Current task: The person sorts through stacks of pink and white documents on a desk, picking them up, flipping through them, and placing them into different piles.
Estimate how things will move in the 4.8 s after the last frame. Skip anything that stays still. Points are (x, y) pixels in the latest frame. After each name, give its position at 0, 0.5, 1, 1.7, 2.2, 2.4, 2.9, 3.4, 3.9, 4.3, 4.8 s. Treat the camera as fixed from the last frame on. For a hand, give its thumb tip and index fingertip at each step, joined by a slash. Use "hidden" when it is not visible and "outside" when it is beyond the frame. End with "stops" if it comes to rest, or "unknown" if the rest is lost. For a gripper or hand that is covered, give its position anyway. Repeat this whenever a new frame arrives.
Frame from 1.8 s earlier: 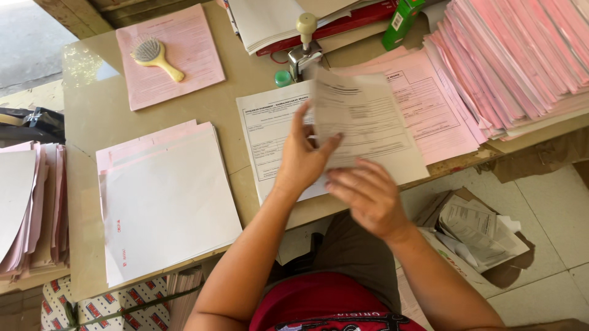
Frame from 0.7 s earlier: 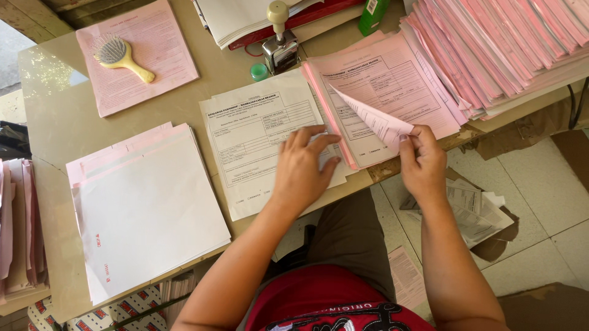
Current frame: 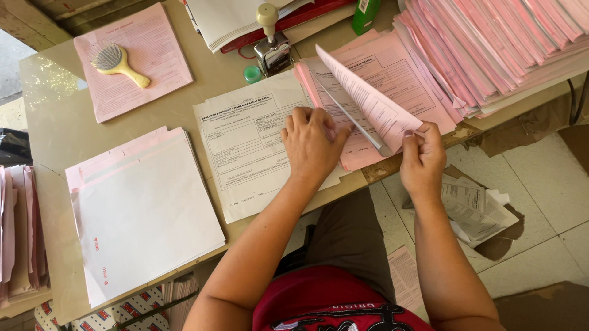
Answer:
white printed form: (352, 112) (352, 106) (253, 142) (243, 149) (259, 146) (236, 143) stops
thin stack of pink forms: (379, 99) (386, 89) (376, 94) (376, 94) (374, 89) (379, 82) (359, 112) (361, 110) (359, 108) (361, 110) (363, 111)
stack of white forms: (267, 147) (267, 147) (267, 147) (267, 147) (265, 146) (241, 149) stops
left hand: (344, 134)/(327, 128) (332, 116)/(323, 115) (213, 165)/(208, 174) (235, 169)/(199, 144) (261, 173)/(224, 140) (272, 158)/(235, 122) (298, 105)/(307, 101) (311, 112)/(297, 98) (315, 115)/(304, 108) (311, 114)/(309, 107) (316, 111)/(322, 116)
right hand: (409, 134)/(406, 133) (409, 146)/(405, 141) (348, 170)/(352, 149) (344, 150)/(339, 137) (362, 135)/(355, 112) (382, 122)/(383, 94) (329, 171)/(336, 138) (328, 158)/(336, 123) (368, 130)/(359, 124) (365, 131)/(360, 122) (354, 135)/(348, 128)

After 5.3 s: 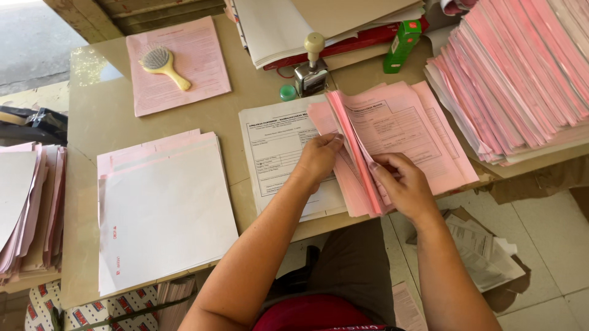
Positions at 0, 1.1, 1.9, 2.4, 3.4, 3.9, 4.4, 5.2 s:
thin stack of pink forms: (388, 145) (427, 135) (390, 153) (412, 131) (395, 136) (351, 197) (383, 135) (351, 131)
bunch of white forms: hidden (382, 108) (258, 179) (263, 181) (292, 225) stops
left hand: (343, 137)/(349, 138) (405, 119)/(402, 120) (216, 180)/(206, 171) (224, 176)/(218, 171) (268, 140)/(271, 133) (308, 170)/(301, 159) (280, 162)/(272, 145) (284, 144)/(270, 116)
right hand: (370, 169)/(370, 161) (429, 182)/(442, 169) (364, 227)/(372, 184) (425, 175)/(431, 155) (427, 204)/(432, 180) (414, 237)/(420, 219) (408, 198)/(408, 181) (376, 149)/(374, 133)

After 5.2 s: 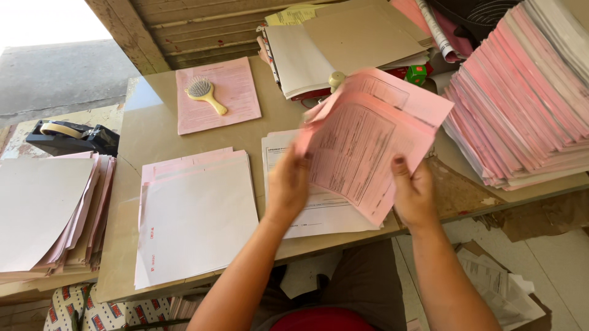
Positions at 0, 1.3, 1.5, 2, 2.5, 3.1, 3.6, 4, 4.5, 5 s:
thin stack of pink forms: (366, 145) (357, 169) (357, 170) (357, 172) (377, 157) (396, 146) (418, 153) (410, 156) stops
bunch of white forms: (313, 202) (313, 202) (313, 202) (313, 202) (313, 202) (313, 202) (315, 178) (303, 181) (309, 184) (305, 182)
left hand: (310, 153)/(298, 130) (305, 146)/(299, 129) (309, 149)/(306, 137) (313, 153)/(294, 123) (320, 167)/(310, 152) (296, 159)/(288, 147) (286, 202)/(273, 173) (267, 206)/(268, 189) (272, 211)/(268, 180) (273, 211)/(270, 181)
right hand: (388, 160)/(386, 148) (412, 165)/(452, 145) (411, 163)/(435, 152) (415, 167)/(442, 149) (404, 169)/(412, 146) (413, 176)/(408, 177) (429, 179)/(419, 176) (437, 197)/(480, 181) (358, 202)/(371, 168) (330, 194)/(337, 165)

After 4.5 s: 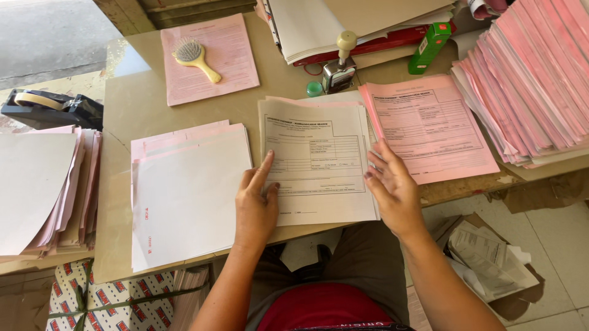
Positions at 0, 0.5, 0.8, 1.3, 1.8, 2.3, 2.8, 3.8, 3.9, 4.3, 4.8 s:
bunch of white forms: (317, 161) (311, 158) (309, 156) (306, 158) (306, 158) (339, 145) (302, 139) (157, 106) (155, 107) (184, 114) (298, 150)
single pink form: hidden hidden hidden hidden hidden (289, 150) (289, 150) (325, 174) (330, 177) (407, 128) (416, 131)
left hand: (274, 187)/(270, 155) (275, 187)/(272, 155) (283, 186)/(286, 166) (287, 185)/(289, 166) (288, 185)/(284, 164) (327, 206)/(335, 190) (311, 191)/(291, 159) (157, 168)/(151, 164) (156, 168)/(151, 164) (179, 171)/(175, 161) (262, 177)/(266, 161)
right hand: (367, 178)/(382, 141) (336, 169)/(344, 137) (328, 165)/(332, 144) (319, 169)/(323, 150) (320, 169)/(323, 151) (330, 158)/(330, 152) (336, 178)/(323, 160) (357, 216)/(354, 212) (363, 213)/(361, 212) (451, 174)/(437, 174) (469, 176)/(454, 165)

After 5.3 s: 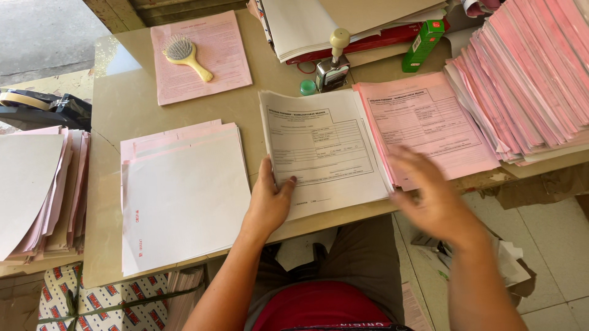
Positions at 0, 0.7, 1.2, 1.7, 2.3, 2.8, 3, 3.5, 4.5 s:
stack of white forms: (329, 152) (316, 153) (350, 127) (347, 141) (349, 150) (312, 157) (308, 160) stops
slim metal pen-like tool: hidden hidden (276, 138) (276, 138) (288, 113) (219, 102) (242, 138) (328, 154) (317, 160)
left hand: (290, 176)/(286, 159) (279, 149)/(253, 136) (334, 181)/(320, 146) (356, 197)/(358, 174) (303, 129)/(301, 120) (239, 121)/(228, 106) (264, 137)/(261, 119) (252, 190)/(243, 176) (143, 251)/(139, 259)
right hand: (394, 194)/(386, 155) (324, 191)/(313, 166) (375, 160)/(337, 139) (344, 156)/(351, 140) (341, 158)/(351, 140) (346, 161)/(333, 147) (325, 172)/(326, 151) (344, 127)/(332, 136) (337, 144)/(327, 124)

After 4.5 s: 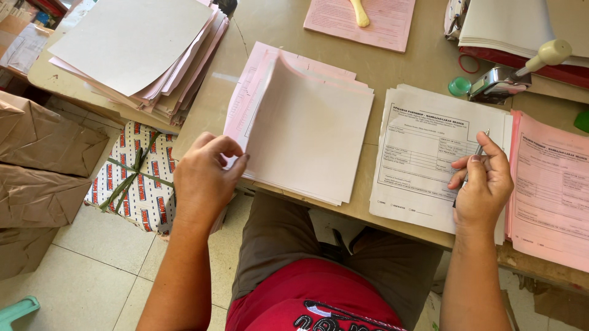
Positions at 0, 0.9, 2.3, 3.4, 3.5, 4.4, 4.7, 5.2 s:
slim metal pen-like tool: (472, 167) (469, 168) (467, 169) (470, 165) (470, 165) (468, 164) (463, 163) (356, 173)
white sheet with red numbers: (299, 133) (293, 133) (283, 133) (281, 127) (281, 125) (323, 128) (314, 132) (314, 132)
pale pink form: (285, 64) (306, 80) (298, 82) (312, 188) (312, 188) (312, 188) (312, 188) (224, 131)
left hand: (244, 155)/(239, 160) (214, 145)/(211, 147) (233, 155)/(228, 135) (297, 194)/(301, 172) (294, 178)/(299, 166) (268, 155)/(283, 157) (225, 156)/(245, 146) (199, 142)/(201, 140)
right hand: (476, 160)/(478, 134) (474, 160)/(475, 135) (472, 161)/(474, 136) (472, 158)/(475, 133) (473, 157)/(475, 132) (473, 158)/(475, 133) (472, 158)/(473, 132) (353, 206)/(353, 171)

